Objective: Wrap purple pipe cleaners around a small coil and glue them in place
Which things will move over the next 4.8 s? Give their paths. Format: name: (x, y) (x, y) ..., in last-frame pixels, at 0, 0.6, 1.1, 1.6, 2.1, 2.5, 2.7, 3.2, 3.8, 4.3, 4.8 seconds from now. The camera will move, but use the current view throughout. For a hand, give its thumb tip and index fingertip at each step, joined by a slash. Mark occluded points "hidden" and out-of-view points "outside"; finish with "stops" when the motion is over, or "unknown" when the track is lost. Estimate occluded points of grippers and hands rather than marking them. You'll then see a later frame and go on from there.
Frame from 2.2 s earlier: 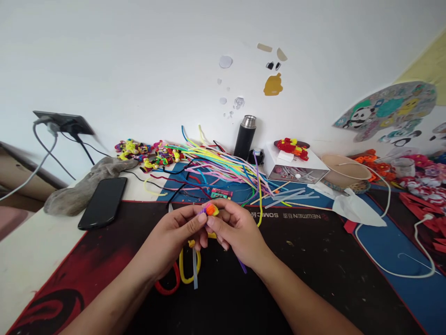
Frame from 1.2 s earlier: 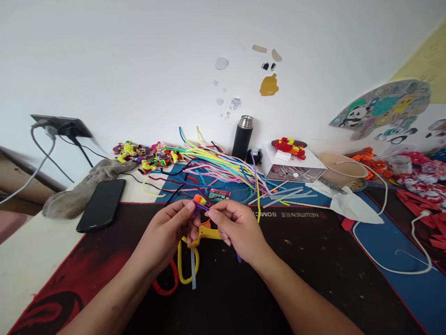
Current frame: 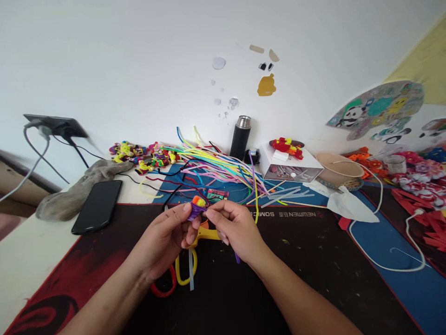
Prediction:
left hand: (198, 206)/(197, 219) (199, 208)/(198, 219) (200, 208)/(199, 225) (202, 207)/(204, 225) (206, 214)/(201, 204) (199, 214)/(192, 202) (197, 212)/(188, 204) (196, 210)/(188, 205) (196, 211)/(190, 209) stops
right hand: (204, 208)/(208, 217) (203, 210)/(206, 217) (202, 213)/(203, 210) (200, 216)/(197, 212) (203, 213)/(202, 212) (201, 212)/(204, 221) (201, 212)/(204, 221) (200, 215)/(203, 223) stops

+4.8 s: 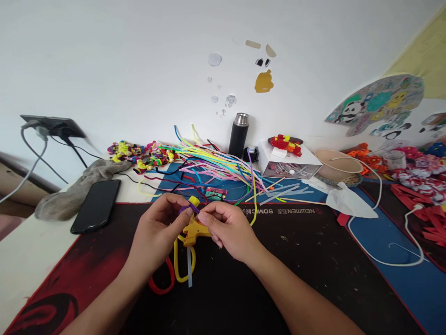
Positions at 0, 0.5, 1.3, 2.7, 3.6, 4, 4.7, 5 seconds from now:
orange and yellow coil wrapped in purple pipe cleaner: (192, 205) (193, 204) (193, 207) (195, 211) (195, 213) (197, 212) (198, 211) (194, 208)
left hand: (195, 208)/(188, 207) (191, 204)/(186, 204) (193, 207)/(187, 206) (195, 208)/(198, 207) (198, 211)/(198, 218) (201, 208)/(203, 216) (207, 222)/(198, 208) (204, 217)/(194, 206)
right hand: (196, 213)/(199, 220) (197, 211)/(200, 219) (199, 210)/(200, 218) (200, 210)/(206, 220) (199, 213)/(194, 205) (200, 211)/(198, 206) (198, 210)/(201, 211) (197, 210)/(203, 216)

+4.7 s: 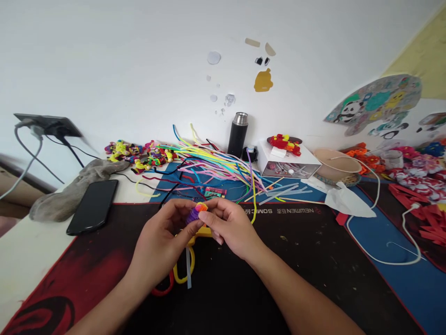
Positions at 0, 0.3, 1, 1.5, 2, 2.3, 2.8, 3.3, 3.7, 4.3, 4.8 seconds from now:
left hand: (206, 223)/(197, 209) (203, 218)/(192, 206) (200, 212)/(190, 205) (200, 210)/(189, 203) (199, 208)/(191, 203) (197, 208)/(190, 203) (196, 209)/(191, 203) (195, 208)/(195, 205) (195, 210)/(196, 208) (197, 211)/(201, 214) (199, 212)/(211, 199)
right hand: (197, 211)/(200, 212) (195, 211)/(202, 217) (200, 208)/(205, 217) (200, 211)/(205, 218) (197, 211)/(203, 218) (198, 210)/(205, 219) (197, 211)/(204, 218) (198, 210)/(204, 219) (196, 210)/(204, 220) (199, 209)/(204, 215) (198, 210)/(198, 219)

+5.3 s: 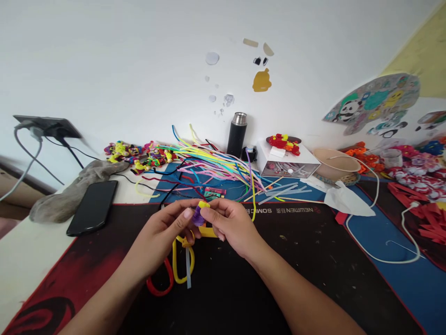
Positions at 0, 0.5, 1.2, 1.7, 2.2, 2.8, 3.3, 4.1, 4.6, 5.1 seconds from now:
orange and yellow coil wrapped in purple pipe cleaner: (199, 213) (198, 212) (193, 206) (191, 206) (191, 205) (191, 205) (193, 207) (194, 212) (194, 214) (198, 217)
left hand: (197, 209)/(203, 203) (206, 219)/(201, 206) (198, 211)/(195, 201) (197, 208)/(193, 201) (196, 207)/(192, 200) (197, 207)/(194, 201) (195, 210)/(194, 207) (195, 211)/(195, 216) (196, 212)/(203, 217) (197, 212)/(209, 197)

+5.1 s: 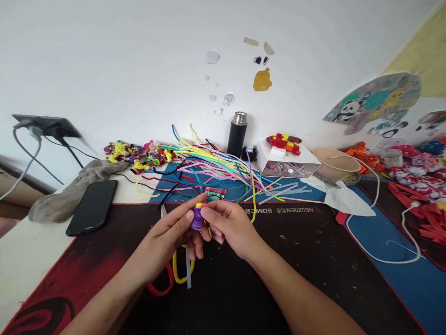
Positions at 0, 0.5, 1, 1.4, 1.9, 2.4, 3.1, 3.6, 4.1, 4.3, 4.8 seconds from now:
orange and yellow coil wrapped in purple pipe cleaner: (198, 217) (197, 213) (194, 208) (194, 209) (192, 209) (194, 210) (197, 214) (199, 219) (202, 215) (199, 215) (195, 210)
left hand: (198, 212)/(209, 197) (204, 220)/(203, 201) (204, 214)/(200, 199) (204, 213)/(198, 202) (202, 213)/(197, 201) (198, 212)/(198, 203) (200, 214)/(205, 205) (198, 218)/(211, 204) (208, 219)/(207, 199) (208, 222)/(201, 208) (204, 214)/(198, 210)

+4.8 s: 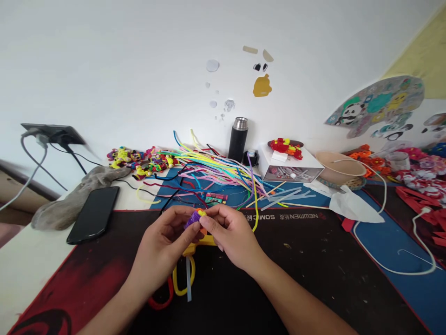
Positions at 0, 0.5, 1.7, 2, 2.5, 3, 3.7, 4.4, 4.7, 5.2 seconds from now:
orange and yellow coil wrapped in purple pipe cleaner: (196, 219) (194, 217) (197, 219) (196, 217) (195, 218) (189, 214) (192, 227) (177, 209) (159, 198) (160, 199)
yellow hot glue gun: (202, 241) (202, 241) (202, 241) (202, 241) (202, 241) (202, 241) (202, 241) (202, 241) (202, 241) (181, 245)
left hand: (204, 223)/(198, 218) (204, 220)/(197, 217) (207, 227)/(202, 214) (204, 225)/(203, 211) (200, 223)/(202, 211) (198, 215)/(197, 209) (207, 228)/(202, 235) (188, 210)/(188, 215) (168, 195)/(169, 198) (166, 194)/(169, 198)
right hand: (197, 216)/(201, 221) (197, 217)/(204, 230) (201, 213)/(209, 227) (201, 214)/(209, 228) (200, 214)/(208, 228) (205, 207)/(208, 217) (204, 220)/(200, 223) (203, 220)/(200, 217) (192, 249)/(196, 227) (201, 247)/(197, 234)

